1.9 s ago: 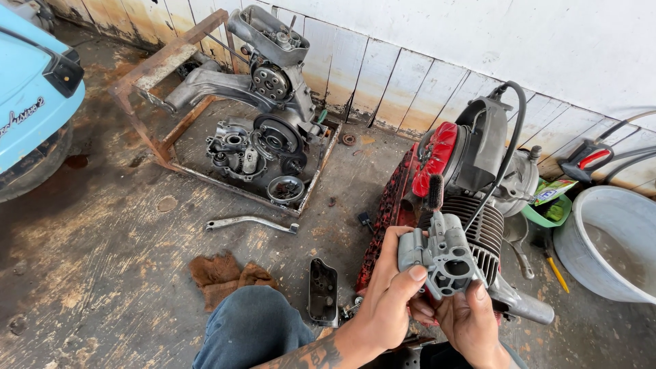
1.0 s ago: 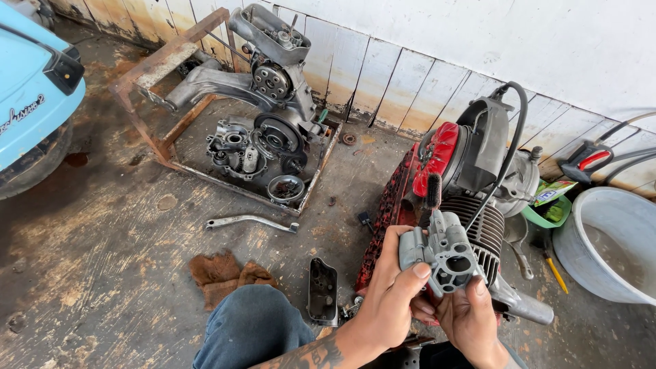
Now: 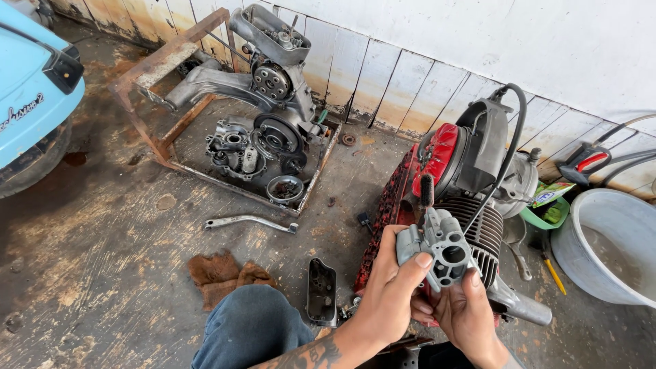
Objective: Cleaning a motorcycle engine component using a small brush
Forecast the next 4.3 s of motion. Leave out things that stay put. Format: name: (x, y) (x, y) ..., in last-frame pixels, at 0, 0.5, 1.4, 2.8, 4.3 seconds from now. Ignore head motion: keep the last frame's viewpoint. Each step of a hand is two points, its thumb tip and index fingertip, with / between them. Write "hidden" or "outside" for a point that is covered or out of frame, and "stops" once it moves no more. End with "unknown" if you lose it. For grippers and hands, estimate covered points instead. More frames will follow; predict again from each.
grey metal carburetor body: (439, 248) (426, 246) (397, 225) (415, 243) (413, 241)
red toothbrush with dark bristles: (427, 207) (418, 202) (531, 239) (546, 291) (536, 297)
left hand: (420, 256)/(418, 238) (394, 229)/(413, 240) (386, 206)/(381, 217) (423, 234)/(398, 236) (419, 229)/(396, 231)
right hand: (472, 268)/(421, 254) (471, 271)/(419, 262) (517, 240)/(525, 236) (513, 283)/(519, 269) (504, 291)/(507, 276)

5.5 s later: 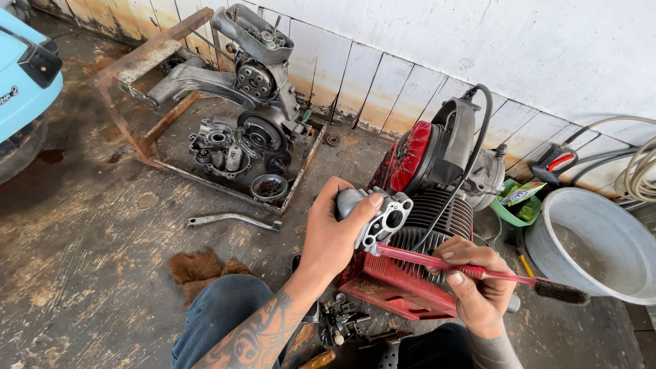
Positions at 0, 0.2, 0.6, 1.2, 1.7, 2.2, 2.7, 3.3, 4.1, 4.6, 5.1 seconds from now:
grey metal carburetor body: (377, 216) (376, 216) (379, 219) (383, 226) (384, 223) (388, 232) (370, 214) (359, 199) (364, 203) (359, 202) (365, 214)
red toothbrush with dark bristles: (480, 273) (490, 266) (506, 255) (502, 264) (498, 275) (508, 268) (467, 257) (418, 240) (438, 240) (403, 259) (434, 236)
left hand: (375, 202)/(362, 204) (373, 201)/(360, 203) (379, 205)/(364, 207) (394, 217)/(372, 217) (394, 221)/(371, 215) (398, 256)/(375, 212) (358, 192)/(356, 202) (359, 188)/(338, 186) (367, 199)/(341, 188) (355, 189)/(337, 186) (358, 191)/(348, 195)
right hand: (449, 276)/(452, 261) (461, 267)/(463, 254) (482, 251)/(484, 236) (483, 262)/(484, 244) (477, 273)/(475, 261) (495, 266)/(475, 255) (438, 262)/(425, 256) (417, 251)/(418, 239) (422, 241)/(432, 232) (396, 265)/(402, 249) (435, 245)/(428, 234)

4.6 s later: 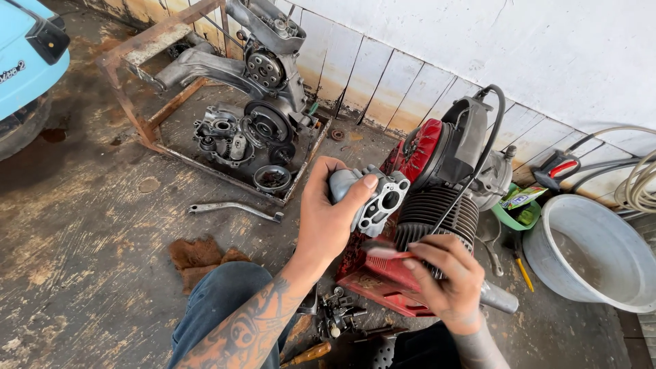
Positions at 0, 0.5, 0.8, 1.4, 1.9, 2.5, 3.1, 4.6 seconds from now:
grey metal carburetor body: (373, 197) (379, 209) (404, 246) (405, 249) (404, 247) (408, 239) (381, 210) (385, 217)
red toothbrush with dark bristles: (412, 256) (445, 235) (454, 224) (448, 230) (445, 232) (454, 229) (423, 228) (426, 235)
left hand: (370, 184)/(351, 180) (373, 186)/(362, 190) (408, 225)/(390, 221) (412, 236)/(390, 226) (414, 242)/(387, 228) (418, 259)/(391, 222) (376, 194)/(382, 197) (389, 189)/(379, 191)
right hand: (404, 262)/(411, 247) (446, 244)/(438, 232) (451, 241)/(435, 232) (448, 244)/(437, 238) (447, 255)/(436, 239) (453, 232)/(438, 226) (424, 235)/(408, 237) (424, 238)/(417, 230)

